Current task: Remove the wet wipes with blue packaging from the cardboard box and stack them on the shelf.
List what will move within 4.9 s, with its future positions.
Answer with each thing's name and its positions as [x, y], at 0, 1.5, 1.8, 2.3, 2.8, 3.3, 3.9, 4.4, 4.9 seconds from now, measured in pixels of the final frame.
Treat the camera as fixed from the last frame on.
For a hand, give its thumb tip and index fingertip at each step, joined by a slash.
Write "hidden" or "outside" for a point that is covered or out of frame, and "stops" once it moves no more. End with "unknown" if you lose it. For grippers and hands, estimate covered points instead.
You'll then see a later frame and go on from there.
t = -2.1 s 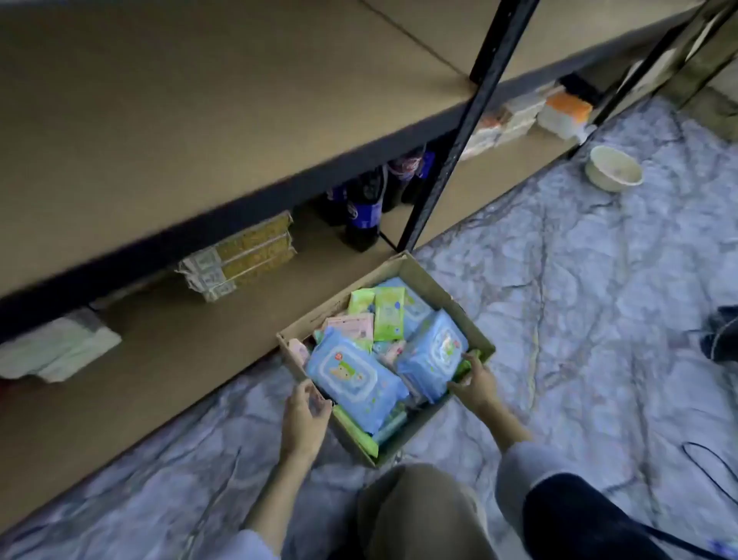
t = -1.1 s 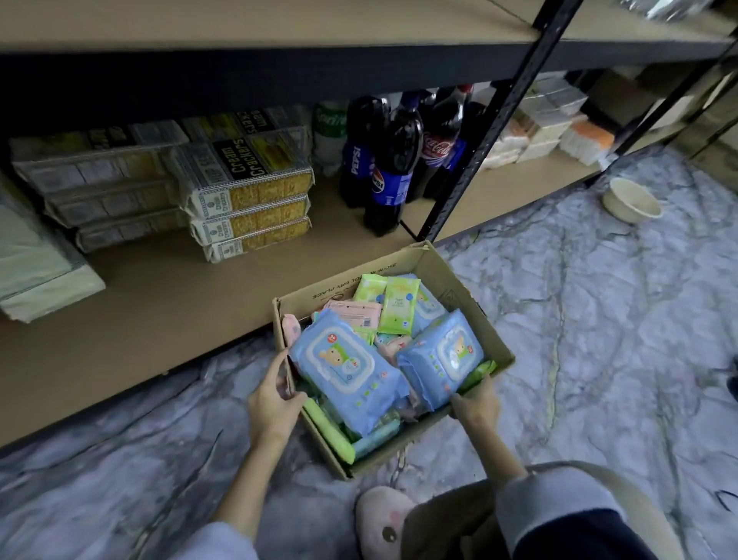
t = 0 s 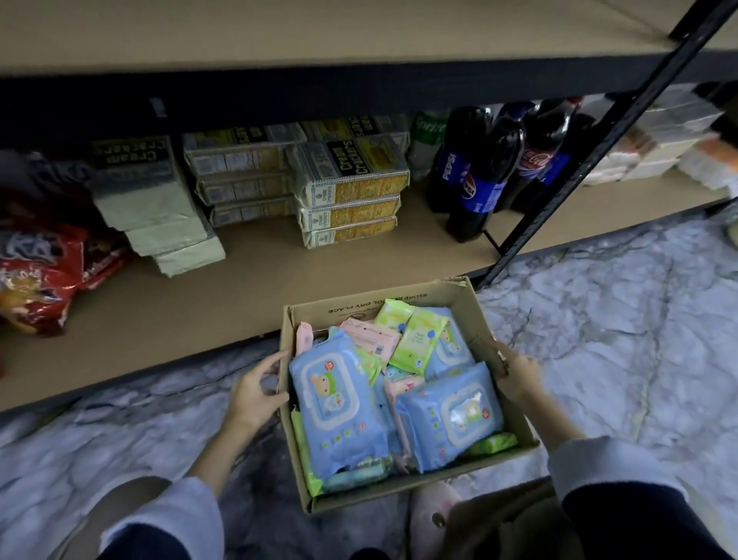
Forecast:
cardboard box: [401, 393] [217, 337] stops
blue wet wipes pack: [337, 404] [165, 471] [173, 464] [163, 460] outside outside outside outside outside
blue wet wipes pack: [450, 416] [291, 470] [296, 464] [284, 475] [216, 377] outside outside outside outside
left hand: [279, 399]/[287, 355] [188, 474]/[153, 433] [208, 454]/[149, 420] [198, 466]/[144, 423] [18, 458]/outside outside outside outside outside
right hand: [504, 373]/[491, 341] [264, 443]/[312, 402] [264, 440]/[336, 417] [265, 443]/[321, 411] [182, 388]/[220, 269] outside outside outside outside

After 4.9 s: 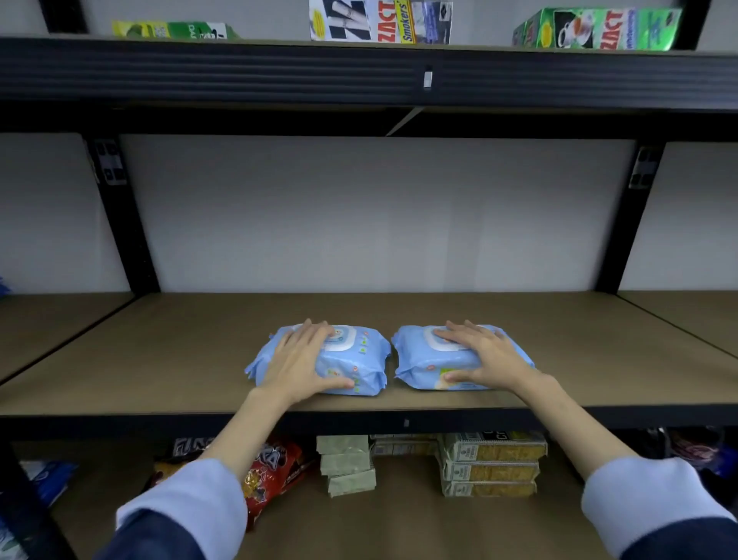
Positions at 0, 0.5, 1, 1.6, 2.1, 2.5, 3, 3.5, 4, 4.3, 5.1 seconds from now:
blue wet wipes pack: [459, 357] [440, 354] [442, 356] [442, 355] [444, 371] stops
left hand: [353, 382]/[337, 329] [371, 376]/[351, 329] [409, 379]/[398, 346] [366, 357]/[343, 337] [345, 470]/[332, 432] outside outside outside outside outside outside
right hand: [443, 374]/[435, 326] [416, 377]/[410, 324] [468, 368]/[463, 324] [398, 356]/[417, 352] [403, 457]/[405, 424] outside outside outside outside outside outside

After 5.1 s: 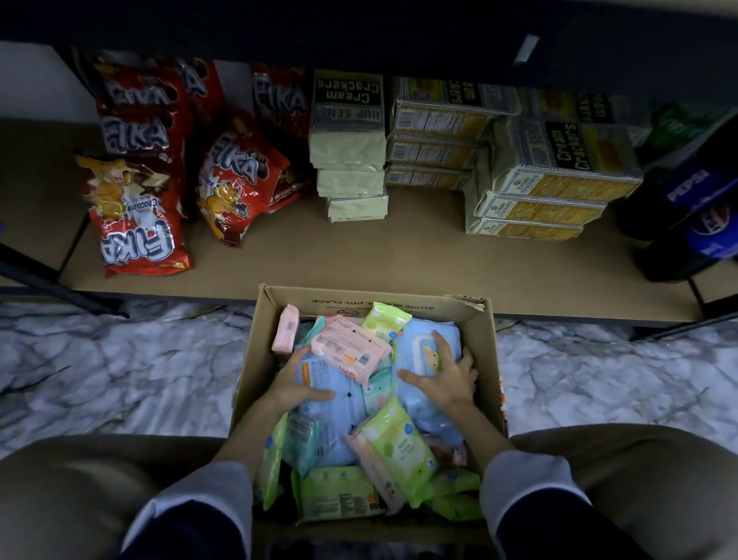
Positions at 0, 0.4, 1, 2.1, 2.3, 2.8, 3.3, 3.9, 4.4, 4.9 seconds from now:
blue wet wipes pack: [332, 404] [329, 411] [325, 386] hidden outside hidden hidden hidden hidden hidden
blue wet wipes pack: [429, 375] [431, 376] [441, 401] hidden outside hidden hidden hidden hidden hidden
left hand: [332, 400]/[314, 353] [348, 402]/[325, 358] [334, 359]/[308, 316] unknown
right hand: [397, 370]/[435, 332] [404, 377]/[438, 332] [415, 403]/[438, 341] unknown

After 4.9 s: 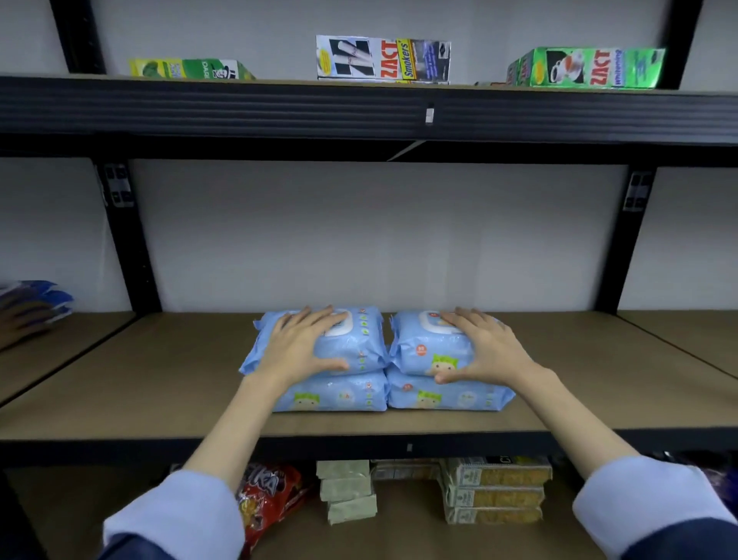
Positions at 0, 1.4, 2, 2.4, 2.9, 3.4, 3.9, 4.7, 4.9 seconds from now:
blue wet wipes pack: [329, 393] [324, 391] [323, 390] [297, 374] [233, 340] [224, 322] stops
blue wet wipes pack: [447, 393] [447, 392] [443, 390] [406, 375] [324, 338] [303, 321] stops
blue wet wipes pack: [319, 341] [320, 340] [320, 340] [292, 330] [233, 303] [223, 288] stops
blue wet wipes pack: [447, 342] [447, 341] [444, 341] [411, 332] [333, 305] [314, 291] [312, 288] stops
left hand: [355, 366]/[347, 310] [374, 388]/[355, 326] [337, 426]/[340, 329] [312, 404]/[312, 319] [240, 365]/[243, 294] [233, 331]/[231, 274] [257, 323]/[244, 266] [297, 339]/[292, 282] [297, 345]/[296, 282]
right hand: [430, 384]/[439, 309] [418, 400]/[425, 311] [437, 428]/[437, 331] [396, 402]/[397, 319] [316, 364]/[322, 302] [295, 326]/[302, 274] [293, 324]/[302, 267] [317, 321]/[339, 271] [308, 320]/[328, 273]

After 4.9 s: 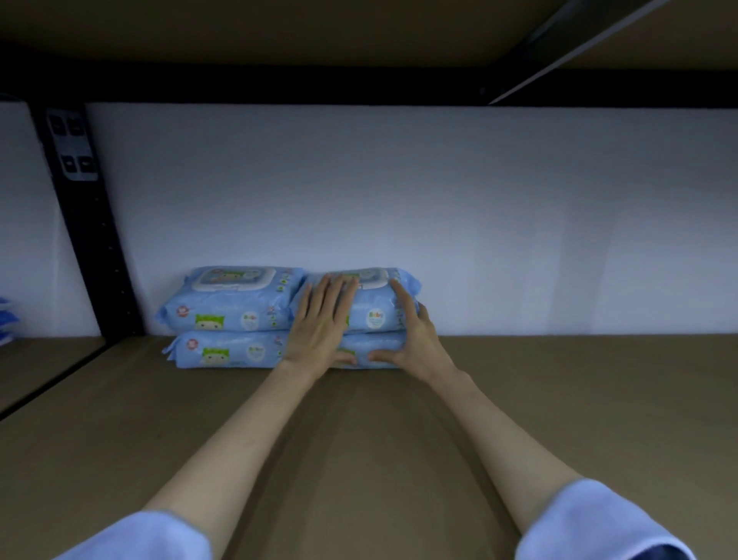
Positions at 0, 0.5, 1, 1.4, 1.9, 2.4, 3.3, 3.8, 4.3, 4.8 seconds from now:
left hand: [347, 393]/[343, 295] [352, 356]/[350, 274] [432, 463]/[414, 387] outside outside outside outside outside outside outside
right hand: [365, 355]/[395, 281] [368, 351]/[390, 278] [487, 455]/[489, 376] outside outside outside outside outside outside outside

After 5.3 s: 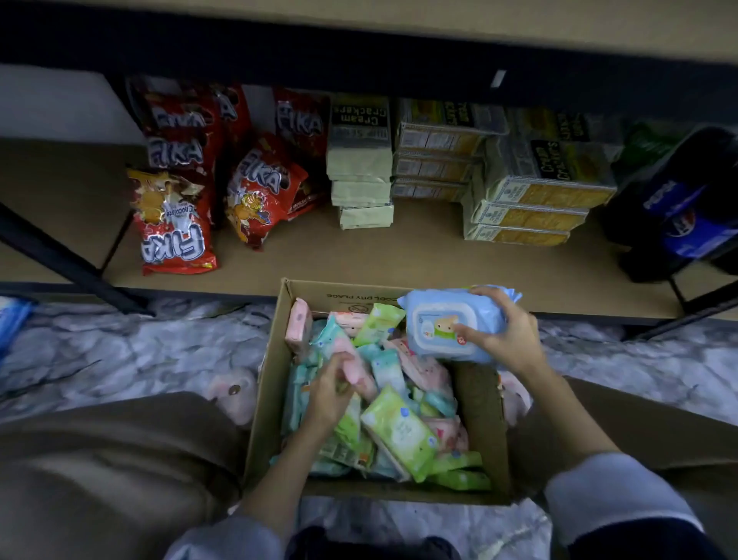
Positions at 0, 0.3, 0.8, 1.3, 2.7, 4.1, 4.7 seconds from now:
blue wet wipes pack: [455, 324] [448, 326] [432, 345] [454, 332] [448, 339] [449, 341] [433, 349]
small pink wipes pack: [353, 366] [390, 360] stops
small green wipes pack: hidden [356, 373] [356, 373] [392, 324] [344, 332] stops
left hand: [350, 388]/[349, 364] [320, 364]/[309, 349] [335, 411]/[315, 378] [356, 351]/[328, 323] [375, 369]/[371, 353] [338, 444]/[349, 439] [324, 447]/[333, 408]
right hand: [454, 327]/[470, 296] [446, 327]/[461, 298] [443, 338]/[459, 314] [465, 325]/[483, 300] [448, 328]/[458, 278] [448, 337]/[462, 295] [430, 347]/[444, 305]

